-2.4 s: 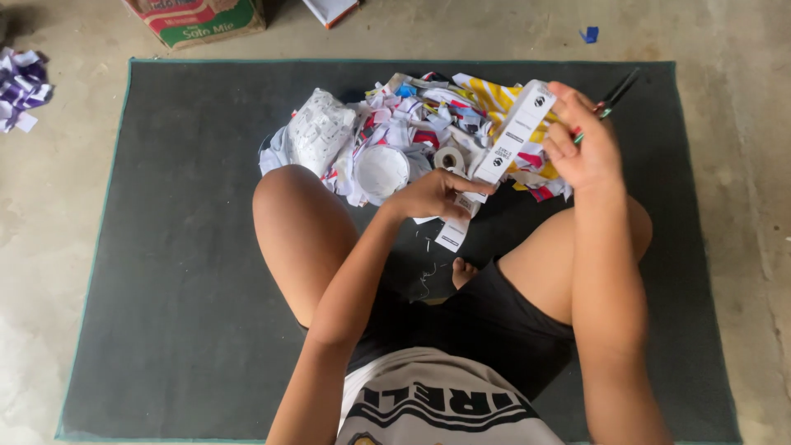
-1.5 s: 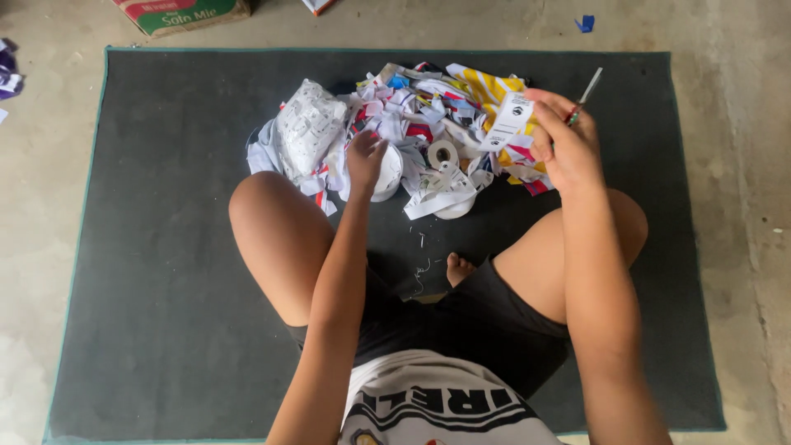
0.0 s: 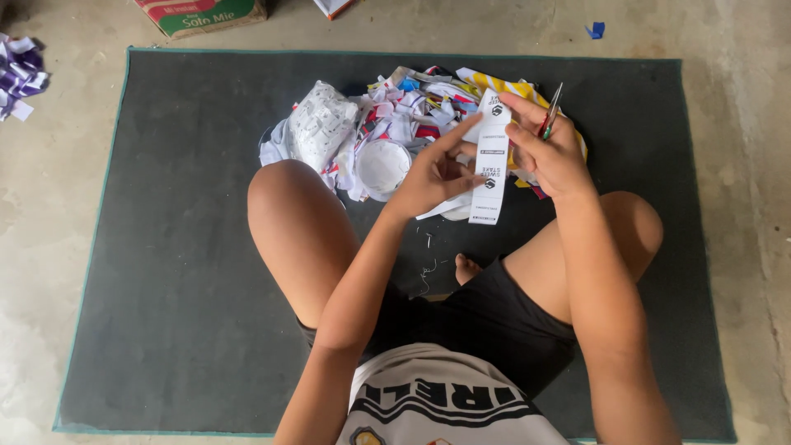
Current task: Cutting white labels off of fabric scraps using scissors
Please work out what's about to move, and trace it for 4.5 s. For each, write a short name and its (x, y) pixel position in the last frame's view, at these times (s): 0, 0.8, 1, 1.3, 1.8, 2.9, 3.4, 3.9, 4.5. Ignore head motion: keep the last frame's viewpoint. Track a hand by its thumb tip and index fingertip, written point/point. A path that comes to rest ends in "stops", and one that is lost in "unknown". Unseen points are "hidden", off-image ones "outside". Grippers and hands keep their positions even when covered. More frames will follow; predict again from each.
small thread snips with red and green handles: (550, 114) (521, 125) (511, 129) (501, 140) (493, 145) (489, 147) stops
long strip of printed white labels: (492, 158) (460, 162) (459, 166) (459, 168) (466, 171) (467, 172) (467, 172) (468, 173) (474, 141)
left hand: (484, 182)/(479, 115) (461, 158)/(463, 117) (464, 156)/(470, 115) (468, 164)/(470, 121) (475, 170)/(477, 124) (475, 173)/(480, 125) (476, 174)/(481, 125) stops
right hand: (508, 128)/(505, 95) (503, 131)/(515, 138) (500, 144)/(516, 142) (495, 147)/(518, 153) (495, 145)/(510, 161) (489, 146)/(506, 157) stops

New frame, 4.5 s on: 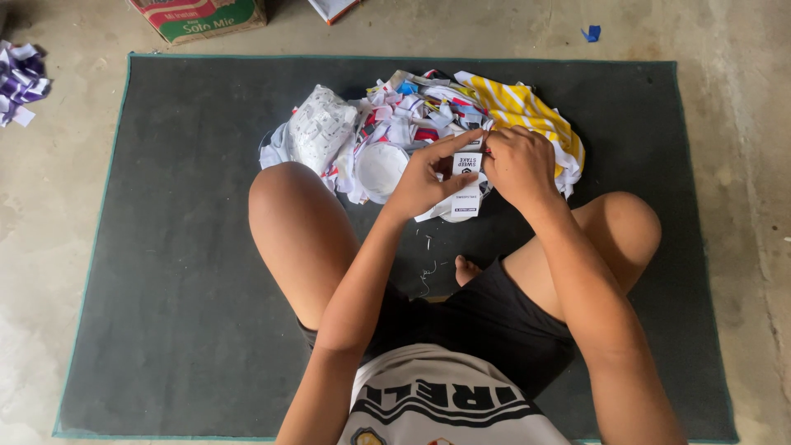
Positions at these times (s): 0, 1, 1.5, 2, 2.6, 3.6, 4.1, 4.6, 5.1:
small thread snips with red and green handles: (484, 150) (607, 98) (596, 98) (554, 111) (530, 94) (501, 130) (494, 137) stops
long strip of printed white labels: (471, 142) (527, 139) (528, 131) (490, 131) (471, 150) (460, 151) stops
single cut white label: (466, 184) (470, 232) (380, 171) hidden hidden hidden hidden hidden hidden
left hand: (476, 179)/(482, 129) (481, 226)/(505, 189) (398, 169)/(389, 150) (460, 141)/(445, 96) (476, 150)/(459, 84) (470, 148)/(472, 112) (476, 153)/(478, 117) stops
right hand: (489, 149)/(497, 160) (565, 94)/(552, 86) (550, 99)/(543, 88) (510, 120)/(493, 95) (493, 117)/(485, 91) (502, 134)/(522, 145) (495, 136)/(504, 140) stops

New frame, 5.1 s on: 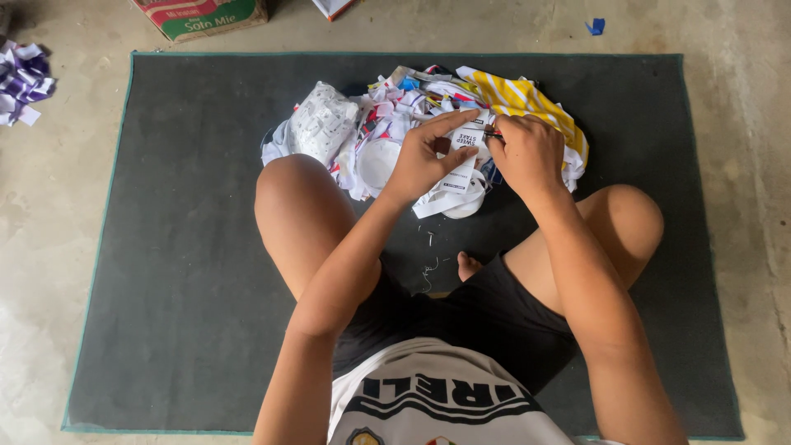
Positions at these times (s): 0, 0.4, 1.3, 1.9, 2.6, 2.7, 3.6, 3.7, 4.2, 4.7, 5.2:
small thread snips with red and green handles: (493, 133) (493, 133) (493, 133) (490, 134) (490, 134) (489, 136) (536, 102) (542, 98) (540, 100) (527, 103) (471, 136)
long strip of printed white labels: (463, 152) (465, 149) (467, 148) (468, 148) (469, 147) (476, 118) (487, 125) (483, 131) (482, 134) (473, 134) (441, 141)
single cut white label: hidden hidden hidden hidden hidden (463, 167) (456, 163) (430, 142) hidden hidden hidden
left hand: (476, 149)/(477, 112) (475, 150)/(476, 110) (476, 150)/(475, 108) (478, 154)/(479, 110) (479, 155)/(477, 108) (479, 156)/(477, 107) (465, 155)/(462, 107) (442, 147)/(430, 106) (388, 154)/(377, 131) (428, 140)/(417, 117) (432, 138)/(432, 106)
right hand: (497, 136)/(505, 139) (498, 134)/(503, 141) (496, 135)/(499, 137) (493, 140)/(499, 140) (493, 138)/(498, 141) (493, 140)/(499, 142) (499, 118)/(513, 97) (506, 114)/(520, 95) (504, 116)/(516, 99) (493, 118)/(503, 102) (453, 157)/(458, 146)

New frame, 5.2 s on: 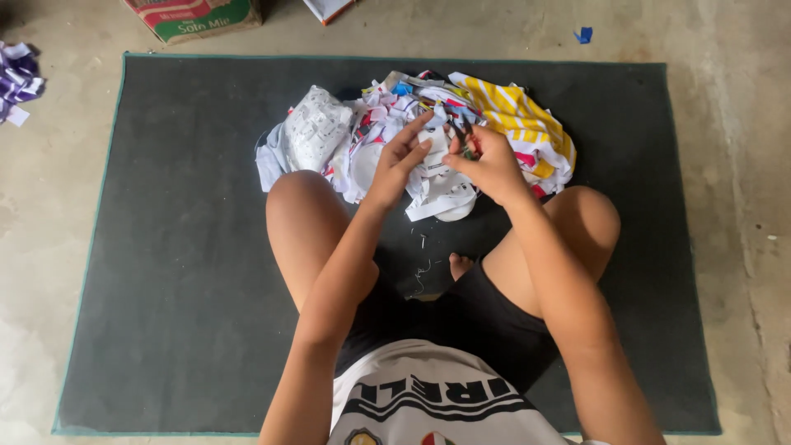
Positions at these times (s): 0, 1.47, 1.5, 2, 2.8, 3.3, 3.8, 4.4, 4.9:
small thread snips with red and green handles: (463, 138) (475, 142) (479, 141) (474, 140) (472, 151) (472, 145) (469, 154) stops
long strip of printed white labels: (435, 143) (425, 139) (428, 138) (445, 153) (447, 165) (438, 158) (442, 171) stops
left hand: (426, 140)/(426, 109) (430, 150)/(422, 96) (431, 152)/(424, 95) (447, 156)/(449, 116) (445, 159)/(444, 130) (443, 156)/(440, 126) (449, 166)/(451, 133) stops
right hand: (447, 159)/(451, 148) (462, 149)/(481, 151) (462, 148)/(481, 151) (451, 159)/(460, 161) (467, 157)/(478, 157) (474, 148)/(487, 155) (464, 156)/(480, 163) stops

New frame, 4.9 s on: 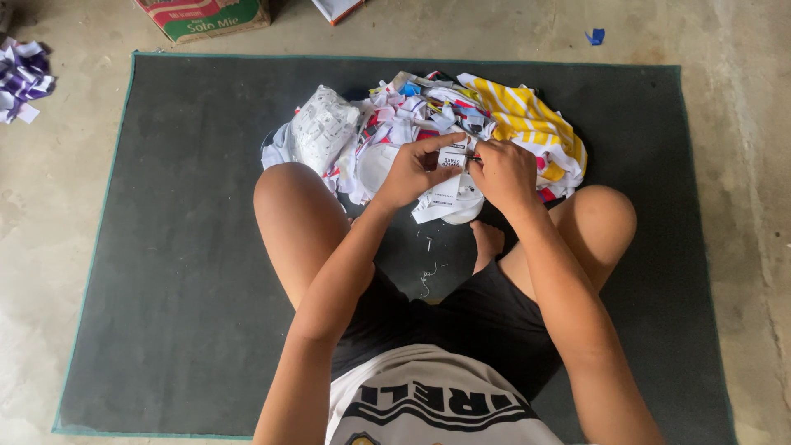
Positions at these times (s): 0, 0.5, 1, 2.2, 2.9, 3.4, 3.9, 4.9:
small thread snips with red and green handles: (475, 157) (474, 158) (473, 158) (494, 128) (523, 118) (524, 122) (515, 121) (485, 146)
long strip of printed white labels: (449, 173) (450, 174) (458, 147) (466, 153) (482, 152) (479, 150) (471, 147) (435, 155)
single cut white label: hidden hidden (448, 181) (452, 181) (378, 179) (385, 174) hidden hidden
left hand: (460, 172)/(463, 135) (460, 173)/(462, 136) (461, 173)/(464, 137) (469, 180)/(471, 138) (377, 174)/(376, 173) (366, 178)/(345, 178) (460, 128)/(451, 109) (439, 150)/(436, 103)
right hand: (475, 159)/(485, 165) (476, 161)/(484, 166) (475, 161)/(484, 164) (467, 144)/(477, 131) (493, 130)/(504, 117) (493, 133)/(504, 119) (485, 131)/(495, 117) (475, 154)/(492, 157)

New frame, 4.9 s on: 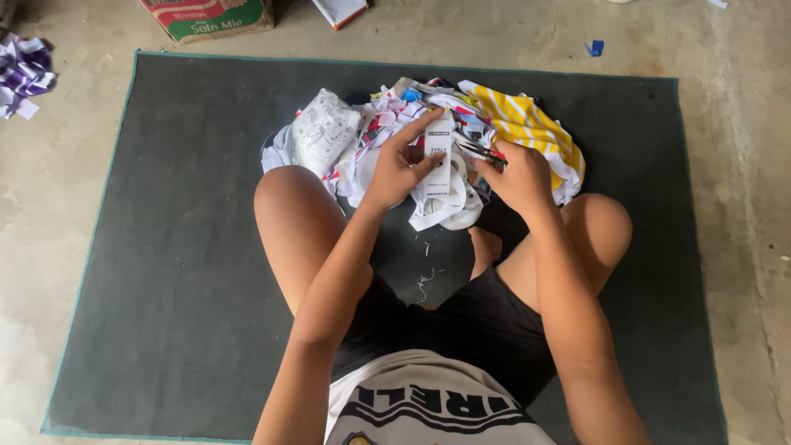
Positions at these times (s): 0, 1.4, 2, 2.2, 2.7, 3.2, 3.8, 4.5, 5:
small thread snips with red and green handles: (486, 153) (476, 161) (477, 162) (477, 162) (475, 161) (474, 160) (472, 160) (502, 140) (533, 130)
long strip of printed white labels: (436, 161) (453, 174) (454, 174) (454, 175) (453, 175) (453, 175) (459, 152) (469, 149) (474, 154)
single cut white label: hidden hidden hidden hidden hidden hidden (452, 184) (455, 182) (395, 151)
left hand: (441, 156)/(439, 110) (460, 172)/(465, 136) (461, 173)/(465, 137) (461, 173)/(464, 137) (460, 174)/(465, 137) (461, 174)/(465, 137) (463, 177)/(467, 139) (467, 182)/(474, 145) (406, 158)/(398, 142)
right hand: (476, 161)/(493, 164) (472, 159)/(486, 169) (472, 160)/(484, 169) (473, 161)/(484, 169) (473, 164)/(483, 168) (473, 164)/(482, 166) (474, 166)/(481, 166) (468, 152)/(478, 136) (490, 143)/(498, 130)

